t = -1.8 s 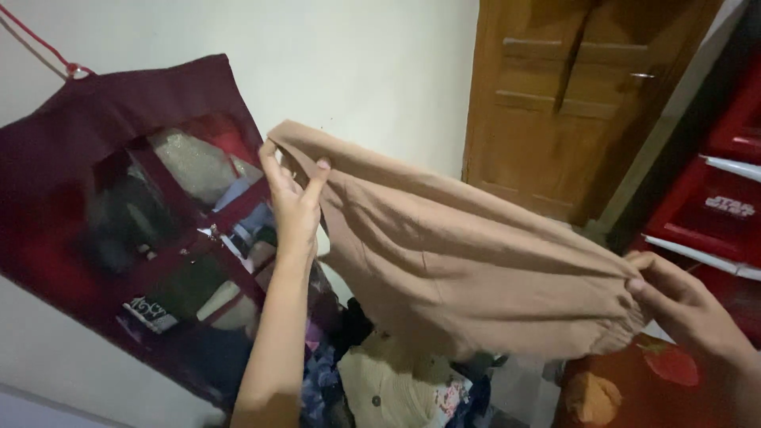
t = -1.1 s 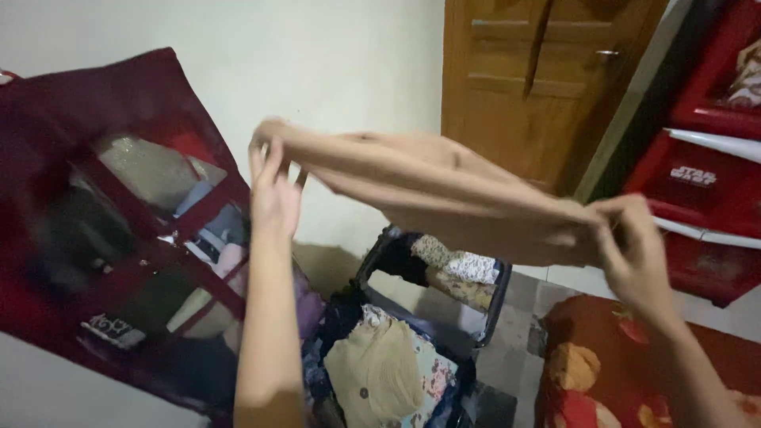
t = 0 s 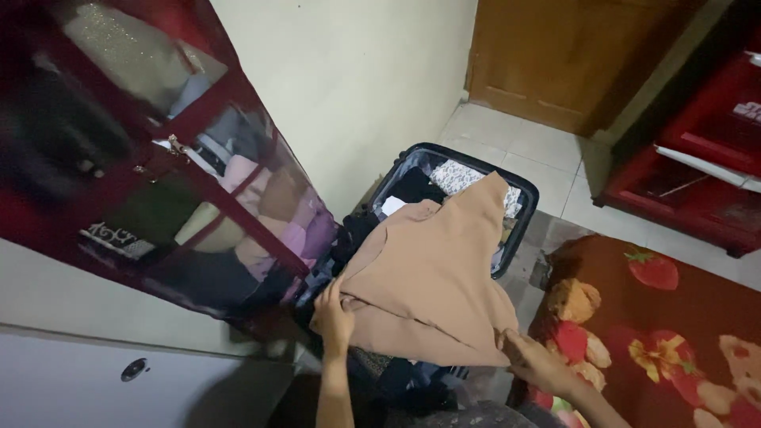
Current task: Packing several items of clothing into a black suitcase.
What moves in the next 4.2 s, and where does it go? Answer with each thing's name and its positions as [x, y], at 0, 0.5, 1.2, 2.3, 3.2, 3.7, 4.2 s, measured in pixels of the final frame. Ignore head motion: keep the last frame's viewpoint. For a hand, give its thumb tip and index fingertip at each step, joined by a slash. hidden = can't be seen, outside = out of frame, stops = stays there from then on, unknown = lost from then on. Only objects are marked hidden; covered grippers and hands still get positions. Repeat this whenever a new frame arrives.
tan garment: [426, 285] [423, 280] [413, 293] [406, 281] [401, 278] [401, 278] [484, 240]
left hand: [349, 297]/[342, 275] [314, 276]/[314, 271] [315, 345]/[303, 335] [451, 300]/[453, 290] [437, 295]/[435, 280] [474, 309]/[443, 268] [407, 296]/[384, 282]
right hand: [510, 369]/[500, 343] [534, 342]/[529, 327] [526, 352]/[521, 346] [475, 312]/[479, 288] [486, 312]/[476, 291] [486, 264]/[479, 248] [560, 155]/[560, 140]

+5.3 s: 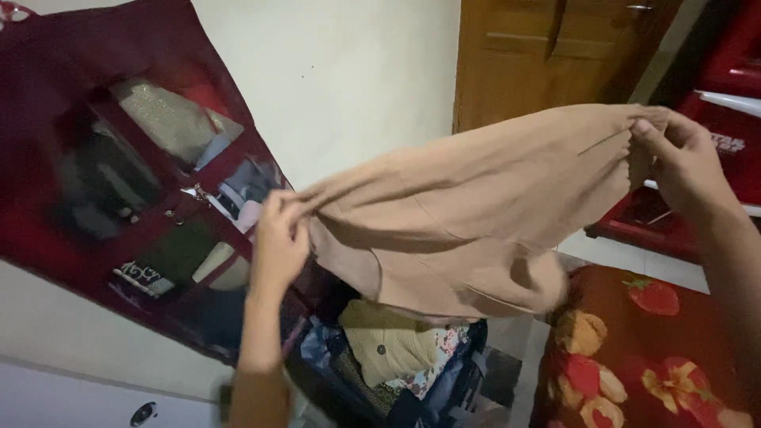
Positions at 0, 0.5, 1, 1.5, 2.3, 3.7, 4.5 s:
tan garment: [458, 214] [449, 215] [452, 226] [436, 255] [436, 324] [427, 313] [400, 321]
left hand: [301, 218]/[302, 208] [284, 199]/[278, 198] [300, 174]/[299, 177] [301, 305]/[299, 298] [368, 377]/[362, 360] [419, 375]/[426, 357] [420, 405]/[416, 409]
right hand: [638, 124]/[629, 121] [624, 179]/[618, 176] [597, 157]/[610, 133] [583, 279]/[575, 257] [570, 383]/[558, 356] [554, 333]/[546, 310] [377, 265]/[369, 258]

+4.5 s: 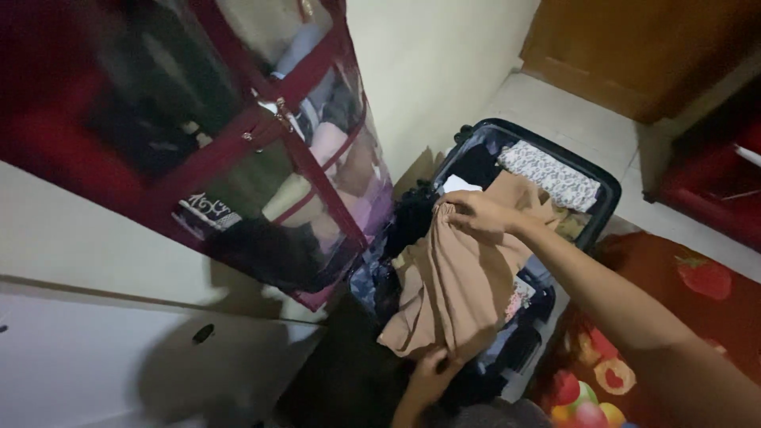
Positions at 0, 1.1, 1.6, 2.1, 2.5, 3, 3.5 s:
tan garment: [458, 279] [468, 284] [467, 277] [462, 280] [464, 276] [485, 288] [484, 280]
left hand: [462, 361]/[454, 362] [495, 353]/[497, 358] [451, 354]/[459, 358] [423, 353]/[415, 348] [419, 348]/[402, 350] [415, 337]/[387, 335] [506, 349]/[496, 330]
right hand: [448, 217]/[438, 207] [458, 269]/[440, 259] [429, 274]/[411, 262] [447, 275]/[450, 224] [474, 271]/[460, 253] [613, 352]/[599, 335] [575, 335]/[581, 322]

